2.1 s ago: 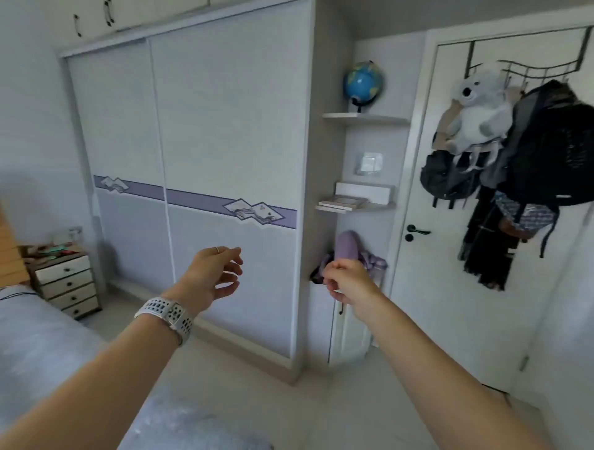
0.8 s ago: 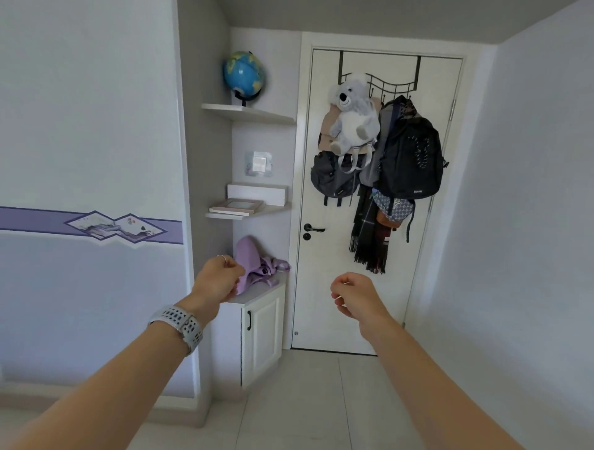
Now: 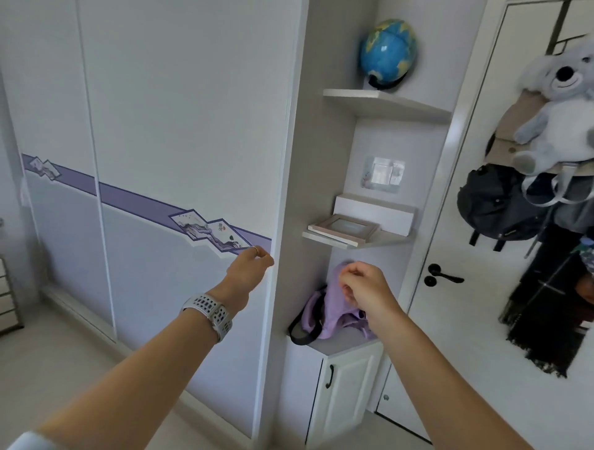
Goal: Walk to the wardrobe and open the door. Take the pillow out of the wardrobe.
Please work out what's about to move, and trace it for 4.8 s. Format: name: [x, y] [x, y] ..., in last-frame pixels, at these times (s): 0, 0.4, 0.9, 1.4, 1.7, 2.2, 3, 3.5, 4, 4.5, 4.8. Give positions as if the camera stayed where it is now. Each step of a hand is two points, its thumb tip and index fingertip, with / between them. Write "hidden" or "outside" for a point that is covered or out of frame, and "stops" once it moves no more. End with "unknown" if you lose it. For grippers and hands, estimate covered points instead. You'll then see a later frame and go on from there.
white sliding wardrobe door with purple stripe: [186, 195] [186, 195] [186, 195] [208, 165] [215, 164] [202, 162] [145, 143] [123, 135] [112, 134] [129, 169] [129, 169]
left hand: [267, 258]/[271, 261] [247, 225]/[251, 225] [243, 192]/[246, 192] [247, 183]/[246, 160] [250, 199]/[251, 166] [226, 191]/[227, 164] [166, 173]/[168, 151] [150, 168]/[152, 148] [151, 168]/[152, 149] [185, 186]/[190, 173] [218, 200]/[223, 210]
right hand: [347, 281]/[340, 280] [297, 235]/[291, 234] [265, 197]/[262, 196] [254, 199]/[260, 173] [252, 207]/[264, 177] [228, 198]/[235, 169] [167, 179]/[172, 155] [152, 176]/[156, 152] [152, 175]/[156, 152] [190, 191]/[201, 179] [241, 214]/[242, 226]

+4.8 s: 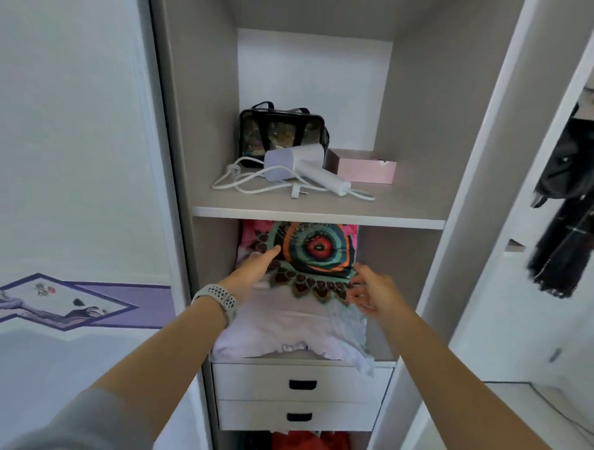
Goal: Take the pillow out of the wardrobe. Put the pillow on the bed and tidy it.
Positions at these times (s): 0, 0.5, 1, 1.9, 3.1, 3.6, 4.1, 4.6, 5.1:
pillow with colorful mandala pattern: [302, 289] [298, 290] [296, 291] [341, 347] outside hidden hidden hidden hidden
left hand: [281, 245]/[273, 256] [273, 268]/[250, 276] [278, 291]/[245, 280] [290, 330]/[288, 310] outside unknown
right hand: [351, 263]/[348, 281] [337, 277]/[342, 285] [325, 303]/[358, 309] [375, 317]/[384, 298] [538, 401]/[529, 345] outside unknown

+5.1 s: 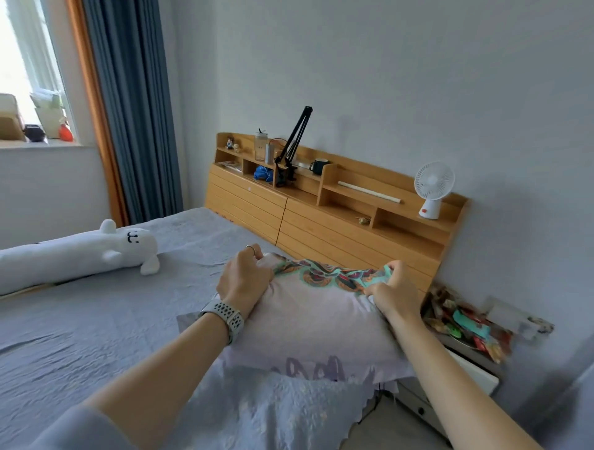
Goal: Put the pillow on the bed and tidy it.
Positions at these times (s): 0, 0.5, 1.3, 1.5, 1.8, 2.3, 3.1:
pillow with colorful mandala pattern: [314, 311] [338, 236] [309, 201] [299, 204] [290, 232] [288, 253] [288, 260]
left hand: [265, 269]/[259, 266] [296, 219]/[292, 220] [280, 193]/[278, 194] [276, 207]/[277, 207] [273, 239]/[271, 238] [288, 253]/[270, 249] [282, 259]/[273, 254]
right hand: [370, 289]/[382, 270] [361, 223]/[363, 211] [322, 193]/[324, 184] [314, 201]/[316, 191] [306, 230]/[306, 222] [289, 253]/[289, 243] [288, 259]/[286, 251]

